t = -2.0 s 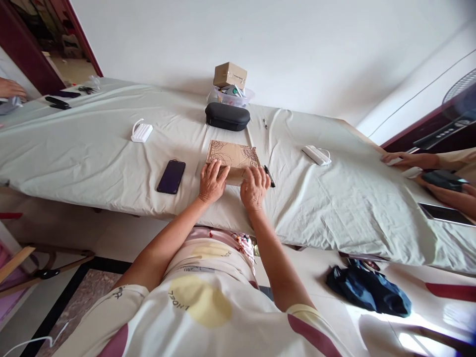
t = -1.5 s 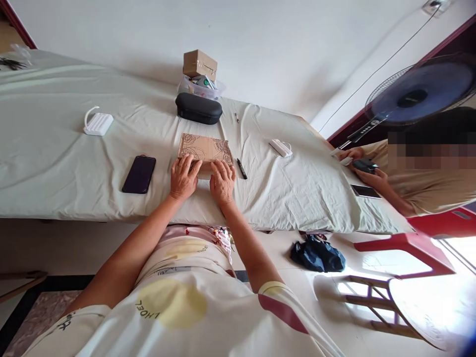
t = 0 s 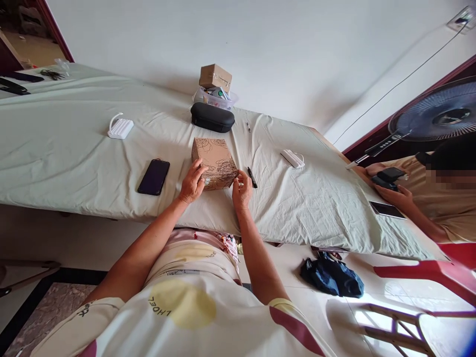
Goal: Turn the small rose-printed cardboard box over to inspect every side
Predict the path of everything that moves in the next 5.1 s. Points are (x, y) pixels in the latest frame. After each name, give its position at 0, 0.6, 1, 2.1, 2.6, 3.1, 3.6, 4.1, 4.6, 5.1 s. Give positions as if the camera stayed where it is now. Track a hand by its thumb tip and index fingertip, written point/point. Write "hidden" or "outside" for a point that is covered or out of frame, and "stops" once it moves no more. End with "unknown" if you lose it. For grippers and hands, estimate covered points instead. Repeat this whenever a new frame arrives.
left hand: (203, 177)/(207, 168) (202, 178)/(200, 159) (207, 182)/(198, 168) (202, 177)/(196, 169) (201, 173)/(199, 165) (198, 172)/(199, 161) (199, 173)/(200, 163) (206, 176)/(209, 164) (211, 179)/(219, 170) (210, 179)/(215, 166)
right hand: (237, 179)/(237, 171) (226, 184)/(227, 181) (217, 186)/(227, 181) (228, 185)/(228, 177) (227, 183)/(229, 178) (222, 183)/(221, 189) (232, 179)/(229, 179) (228, 182)/(227, 173) (218, 185)/(214, 172) (228, 181)/(227, 167)

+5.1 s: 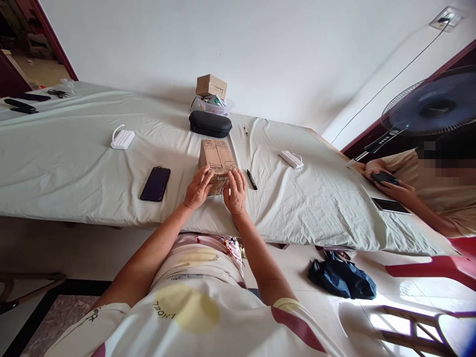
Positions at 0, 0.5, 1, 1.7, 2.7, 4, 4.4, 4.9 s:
left hand: (210, 184)/(213, 171) (209, 188)/(206, 174) (206, 182)/(207, 172) (203, 179)/(202, 170) (197, 176)/(200, 170) (198, 178)/(202, 172) stops
right hand: (227, 185)/(225, 171) (232, 185)/(230, 171) (234, 184)/(241, 171) (228, 183)/(231, 172) (232, 180)/(229, 181) stops

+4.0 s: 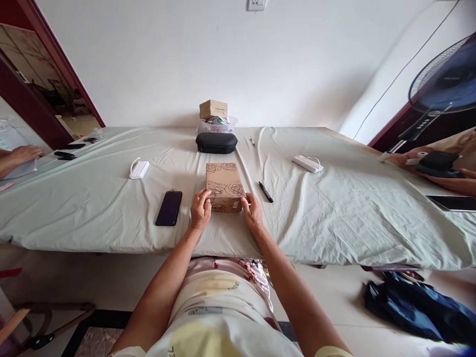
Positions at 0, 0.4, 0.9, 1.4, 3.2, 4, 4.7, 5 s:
left hand: (207, 199)/(210, 192) (210, 199)/(210, 191) (210, 199)/(210, 191) (212, 199)/(210, 190) (208, 200)/(215, 194) (212, 200)/(204, 188) (214, 200)/(200, 185) (209, 200)/(197, 185)
right hand: (242, 197)/(242, 197) (237, 199)/(241, 197) (233, 202)/(240, 195) (230, 204)/(238, 196) (247, 196)/(246, 188) unknown

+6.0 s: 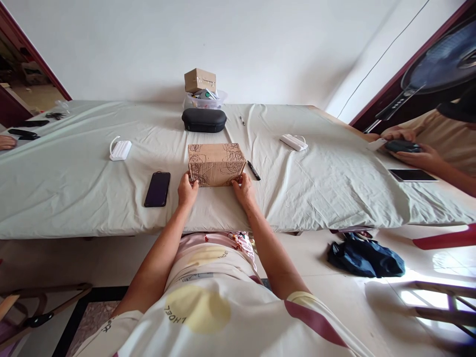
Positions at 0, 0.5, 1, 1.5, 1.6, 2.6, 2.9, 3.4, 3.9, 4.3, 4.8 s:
left hand: (196, 181)/(192, 173) (203, 178)/(190, 171) (211, 179)/(187, 167) (196, 175)/(189, 167) (201, 176)/(193, 166) (210, 182)/(211, 172) (207, 181)/(209, 171) (209, 184)/(201, 172) (213, 188)/(199, 172) (210, 187)/(198, 172) (206, 187)/(198, 174)
right hand: (233, 181)/(236, 177) (229, 178)/(243, 164) (223, 180)/(238, 164) (227, 180)/(227, 178) (227, 180)/(224, 179) (241, 174)/(244, 164) (240, 177)/(239, 171) (232, 185)/(232, 176) (219, 186)/(235, 172) (224, 186)/(232, 172) (227, 187)/(230, 176)

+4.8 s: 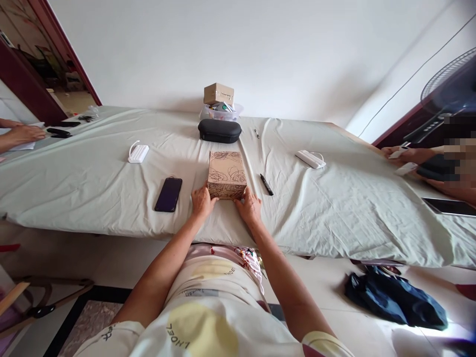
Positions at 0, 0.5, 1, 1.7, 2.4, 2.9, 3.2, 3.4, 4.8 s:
left hand: (216, 197)/(208, 184) (213, 193)/(206, 180) (211, 189)/(204, 175) (216, 191)/(213, 177) (218, 178)/(219, 176) (216, 185)/(214, 176) (221, 188)/(216, 176) (220, 189)/(215, 174) (214, 184)/(213, 171)
right hand: (237, 200)/(241, 188) (239, 199)/(238, 188) (232, 196)/(238, 188) (233, 194)/(238, 193) (236, 182)/(234, 176) (223, 188)/(219, 186) (256, 175)/(258, 168) (253, 180)/(254, 175) (240, 195)/(239, 187)

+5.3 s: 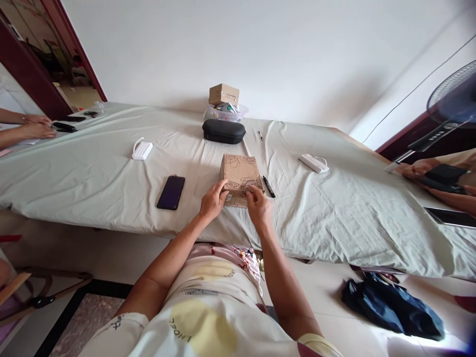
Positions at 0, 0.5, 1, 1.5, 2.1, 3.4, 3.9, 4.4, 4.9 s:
rose-printed cardboard box: (241, 179) (235, 174) (232, 176) (236, 175) (233, 179) stops
left hand: (225, 190)/(227, 180) (214, 189)/(215, 180) (220, 185)/(216, 170) (213, 186)/(215, 181) (210, 183)/(214, 177) (213, 194)/(207, 179) (211, 198)/(205, 179) stops
right hand: (247, 191)/(246, 187) (251, 198)/(255, 187) (243, 187)/(242, 176) (248, 192)/(251, 182) (236, 202)/(239, 190) (251, 196)/(252, 190) stops

